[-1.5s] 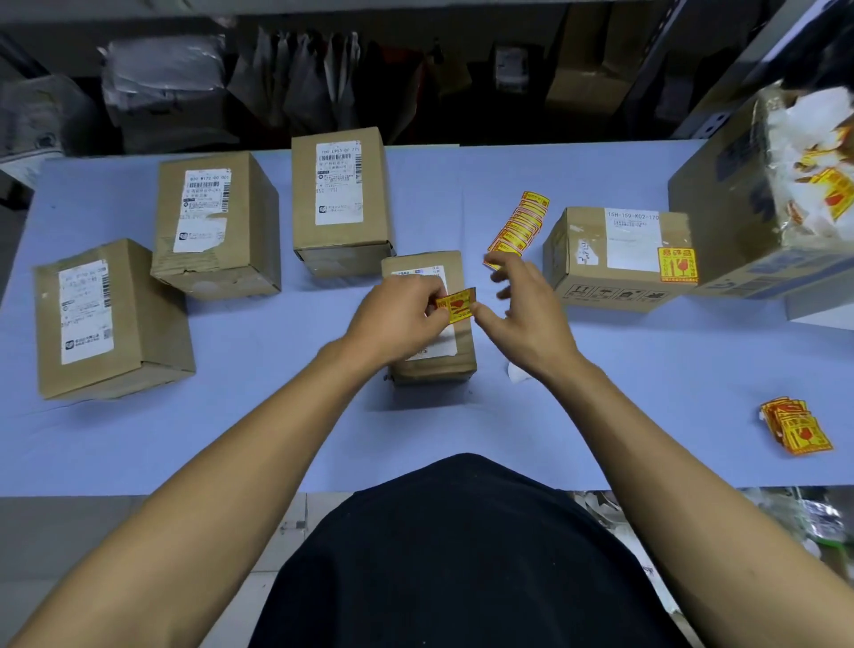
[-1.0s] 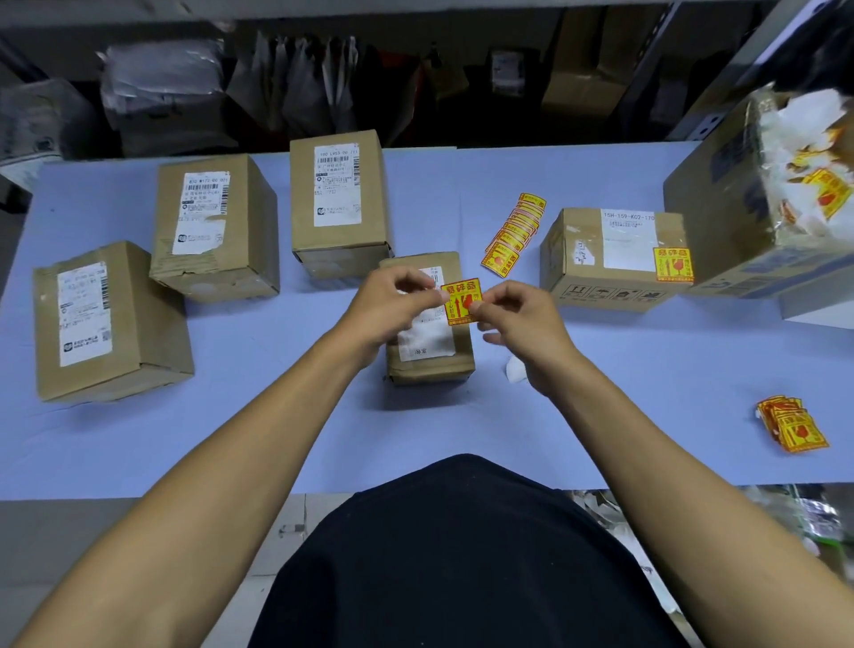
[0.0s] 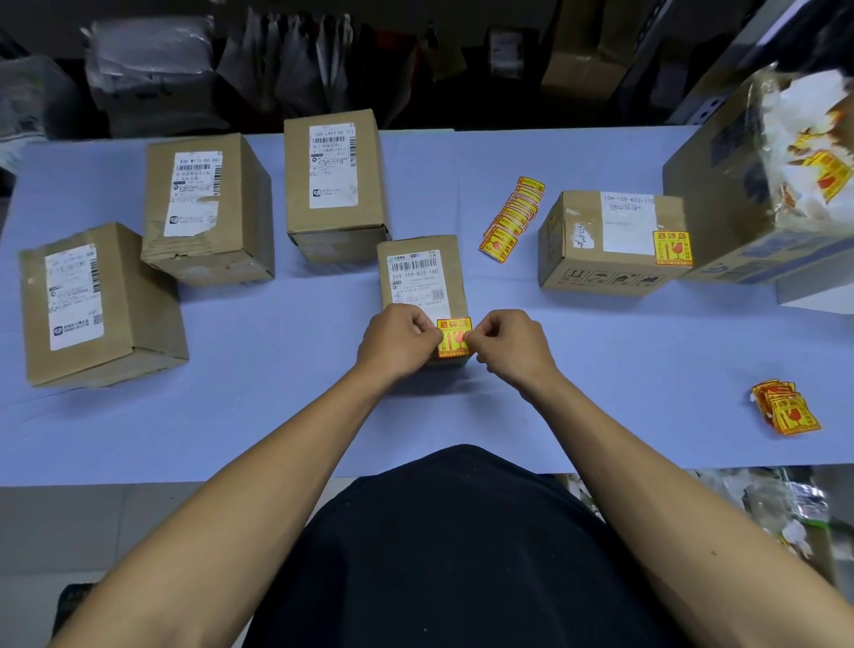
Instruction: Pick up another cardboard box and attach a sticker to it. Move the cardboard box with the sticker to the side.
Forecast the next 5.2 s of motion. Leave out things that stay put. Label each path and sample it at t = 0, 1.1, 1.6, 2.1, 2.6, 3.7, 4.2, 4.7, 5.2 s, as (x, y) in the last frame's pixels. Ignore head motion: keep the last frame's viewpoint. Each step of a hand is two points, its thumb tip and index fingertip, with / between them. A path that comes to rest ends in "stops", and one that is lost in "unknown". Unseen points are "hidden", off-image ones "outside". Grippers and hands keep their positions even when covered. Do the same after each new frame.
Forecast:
small cardboard box with white label: (423, 299) (423, 299) (423, 299) (423, 294) (442, 266) (443, 172) stops
taped cardboard box with white label: (335, 184) (335, 184) (335, 184) (335, 184) (335, 184) (335, 184) (340, 185) (342, 202) (348, 210)
yellow and red fragile sticker: (454, 337) (454, 337) (453, 336) (452, 340) (471, 315) (466, 209) stops
left hand: (434, 333)/(434, 339) (422, 321)/(406, 315) (419, 322)/(388, 276) (411, 288)/(404, 284) (430, 258)/(426, 255) (431, 158)/(432, 165) (320, 172)/(302, 142) (318, 210)/(286, 176) (309, 175)/(303, 181)
right hand: (469, 335)/(474, 344) (465, 328)/(476, 338) (440, 350)/(454, 328) (445, 283)/(445, 284) (466, 255)/(455, 262) (464, 162)/(456, 179) (378, 164)/(385, 139) (345, 210)/(373, 170) (341, 169)/(368, 163)

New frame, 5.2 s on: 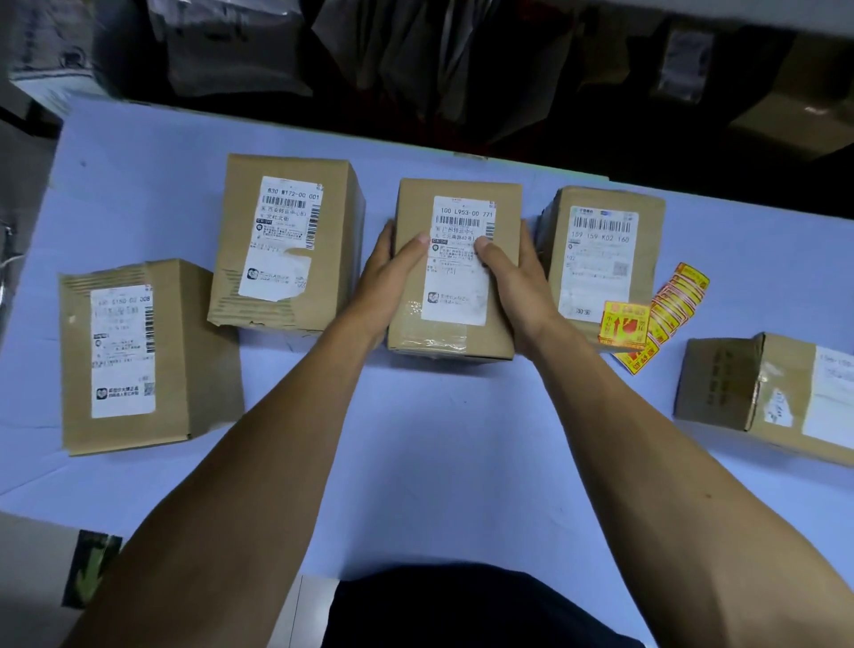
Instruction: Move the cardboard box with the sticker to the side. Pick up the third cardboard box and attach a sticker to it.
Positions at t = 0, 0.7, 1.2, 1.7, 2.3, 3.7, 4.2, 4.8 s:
taped cardboard box with white label: (456, 269) (486, 421) (546, 444) stops
yellow and red fragile sticker: hidden hidden hidden (645, 363) (644, 346) (681, 524) (644, 530) (650, 575)
left hand: (430, 240)/(411, 225) (457, 409)/(452, 375) (541, 434)/(527, 403) (593, 426)/(593, 356) (590, 423)/(589, 357) (658, 486)/(671, 490) (629, 503)/(634, 499) (647, 556)/(655, 542)
right hand: (475, 242)/(501, 222) (518, 412)/(522, 370) (581, 435)/(599, 395) (640, 402)/(648, 375) (645, 364)/(647, 349) (712, 515)/(703, 513) (673, 547)/(665, 534) (652, 582)/(657, 601)

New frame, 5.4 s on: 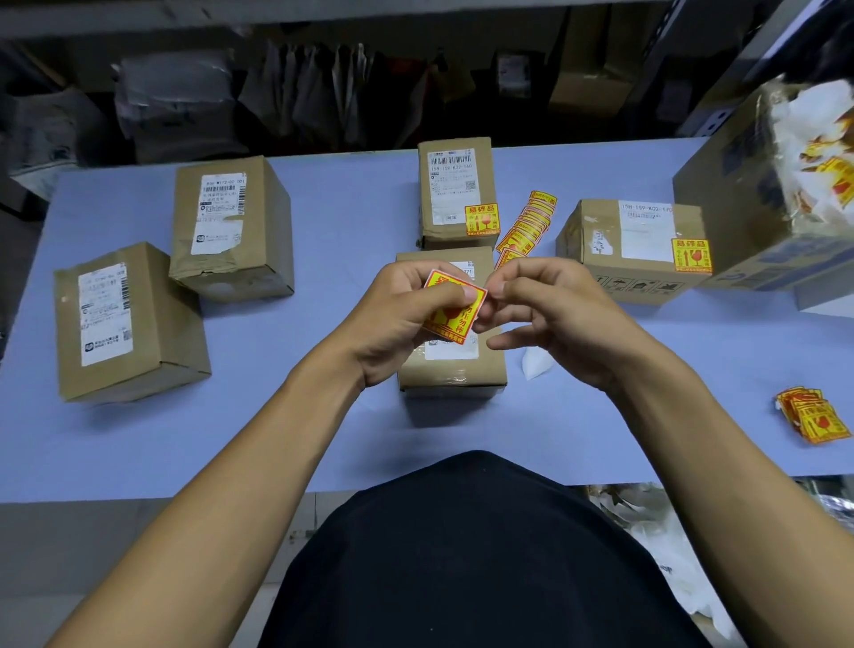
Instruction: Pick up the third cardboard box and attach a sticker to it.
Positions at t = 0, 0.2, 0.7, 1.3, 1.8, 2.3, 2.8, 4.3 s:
yellow and red fragile sticker: (454, 306) (451, 306) (465, 290) (485, 282) (464, 291) (465, 309) (463, 307) (488, 358)
white sticker backing paper: hidden hidden hidden hidden (525, 309) (543, 356) hidden hidden
left hand: (473, 296)/(478, 296) (472, 297)/(478, 300) (479, 285)/(464, 267) (486, 277)/(491, 278) (436, 286)/(446, 290) (437, 301)/(447, 305) (443, 305)/(450, 304) (465, 350)/(465, 363)
right hand: (492, 287)/(488, 295) (484, 288)/(482, 298) (483, 274)/(481, 288) (492, 269)/(488, 284) (551, 307)/(543, 317) (555, 358)/(556, 352) (482, 333)/(479, 315) (506, 354)/(502, 363)

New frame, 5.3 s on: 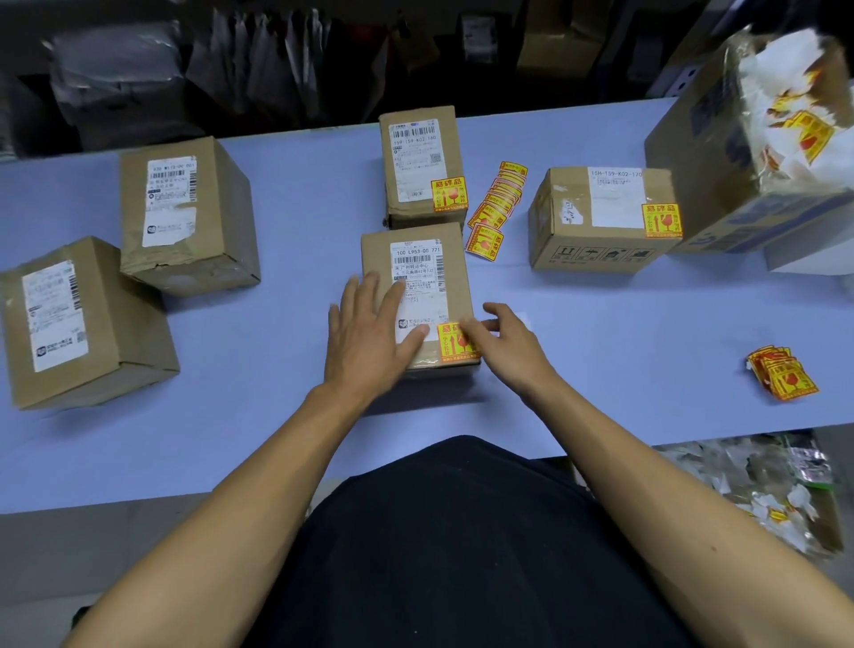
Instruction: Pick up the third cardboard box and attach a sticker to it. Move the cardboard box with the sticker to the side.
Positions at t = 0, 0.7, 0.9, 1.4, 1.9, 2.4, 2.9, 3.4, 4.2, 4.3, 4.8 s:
taped cardboard box with white label: (420, 299) (420, 298) (419, 296) (344, 306) (299, 190) (311, 175) stops
cardboard box with torn white label: (187, 215) (187, 215) (187, 215) (187, 215) (187, 215) (187, 215) (187, 215) (191, 211) (211, 228) (211, 228) (181, 216)
yellow and red fragile sticker: (459, 341) (461, 342) (462, 343) (393, 351) (344, 232) (350, 214) (335, 204) stops
left hand: (419, 326)/(395, 284) (399, 290)/(366, 283) (399, 292)/(383, 281) (320, 300)/(313, 291) (272, 177)/(267, 177) (285, 154)/(283, 167) (264, 167)/(244, 138) (173, 260)/(149, 219) (141, 205)/(137, 214) (143, 202)/(155, 214) (103, 191)/(120, 194)
right hand: (462, 316)/(478, 305) (453, 279)/(472, 271) (439, 282)/(459, 276) (365, 285)/(385, 279) (307, 161)/(330, 175) (323, 150)/(342, 165) (307, 156)/(322, 141) (185, 259)/(189, 223) (186, 195)/(244, 189) (180, 191)/(238, 194) (150, 182)/(200, 180)

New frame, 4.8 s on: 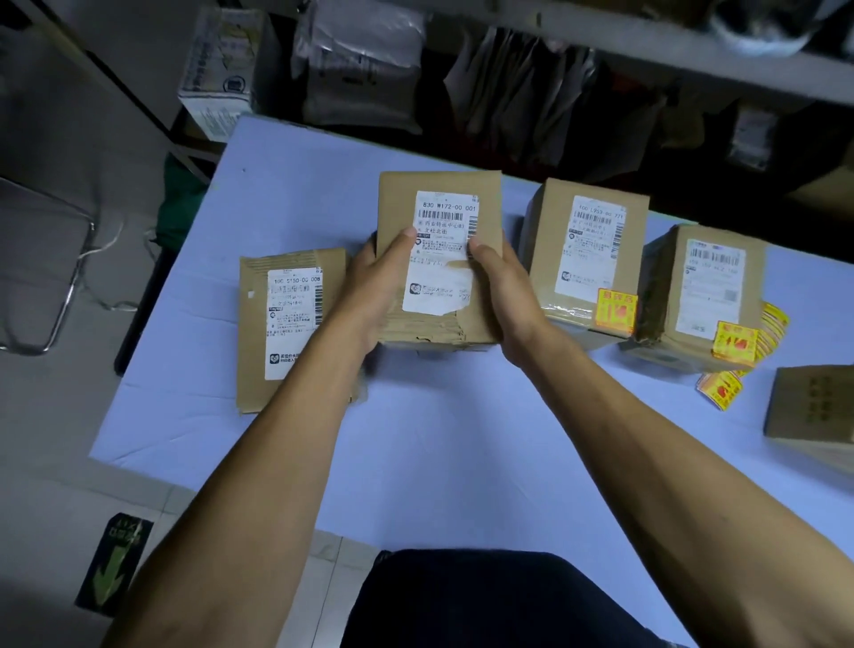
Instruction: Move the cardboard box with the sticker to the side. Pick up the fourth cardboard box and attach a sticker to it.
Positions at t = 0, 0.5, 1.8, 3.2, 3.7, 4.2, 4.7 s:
cardboard box with torn white label: (439, 258) (536, 377) (641, 458) stops
yellow and red fragile sticker: hidden hidden (744, 398) (744, 426) (748, 493) (722, 509) (726, 528)
left hand: (411, 232)/(414, 232) (520, 375)/(514, 357) (676, 448)/(673, 383) (695, 453)/(686, 398) (733, 497)/(735, 483) (717, 469)/(716, 480) (737, 519)/(744, 517)
right hand: (465, 243)/(481, 234) (598, 390)/(579, 359) (731, 430)/(732, 409) (768, 426)/(748, 422) (808, 519)/(802, 484) (738, 525)/(741, 533) (765, 532)/(776, 550)

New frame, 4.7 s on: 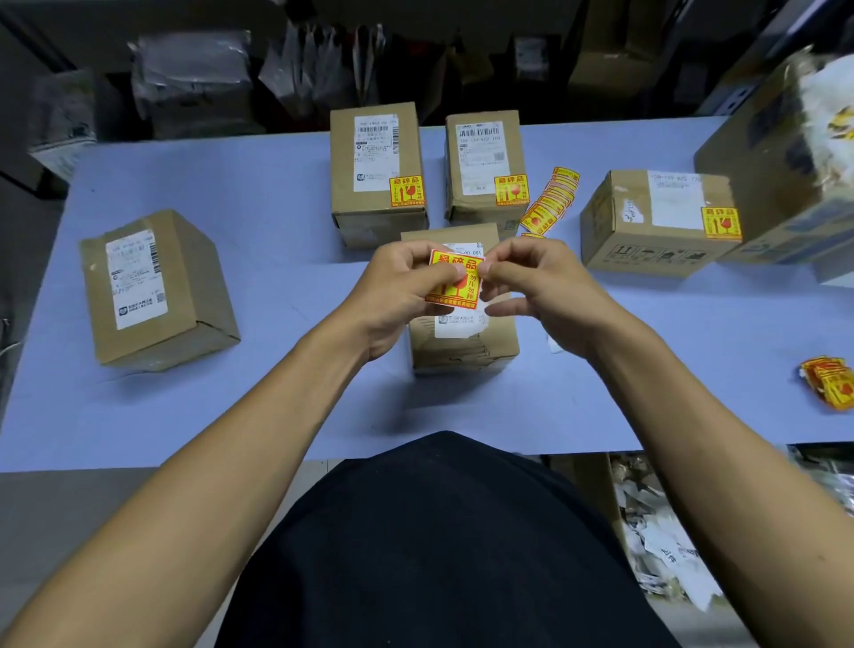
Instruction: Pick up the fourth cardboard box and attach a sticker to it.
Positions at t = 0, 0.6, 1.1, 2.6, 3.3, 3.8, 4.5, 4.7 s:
yellow and red fragile sticker: (455, 279) (452, 279) (464, 248) (461, 280) (471, 285) (485, 282) (499, 311) (497, 331)
white sticker backing paper: hidden hidden hidden (542, 329) (589, 329) (589, 329) hidden hidden
left hand: (460, 269)/(463, 266) (469, 271)/(475, 275) (472, 249)/(445, 235) (433, 272)/(445, 278) (454, 282)/(460, 282) (462, 284)/(469, 292) (480, 300)/(485, 314) (481, 317)/(480, 330)
right hand: (478, 269)/(481, 274) (482, 262)/(483, 273) (482, 248)/(485, 255) (554, 340)/(552, 349) (486, 308)/(488, 296) (487, 292)/(490, 295) (509, 303)/(509, 311) (507, 322)/(509, 331)

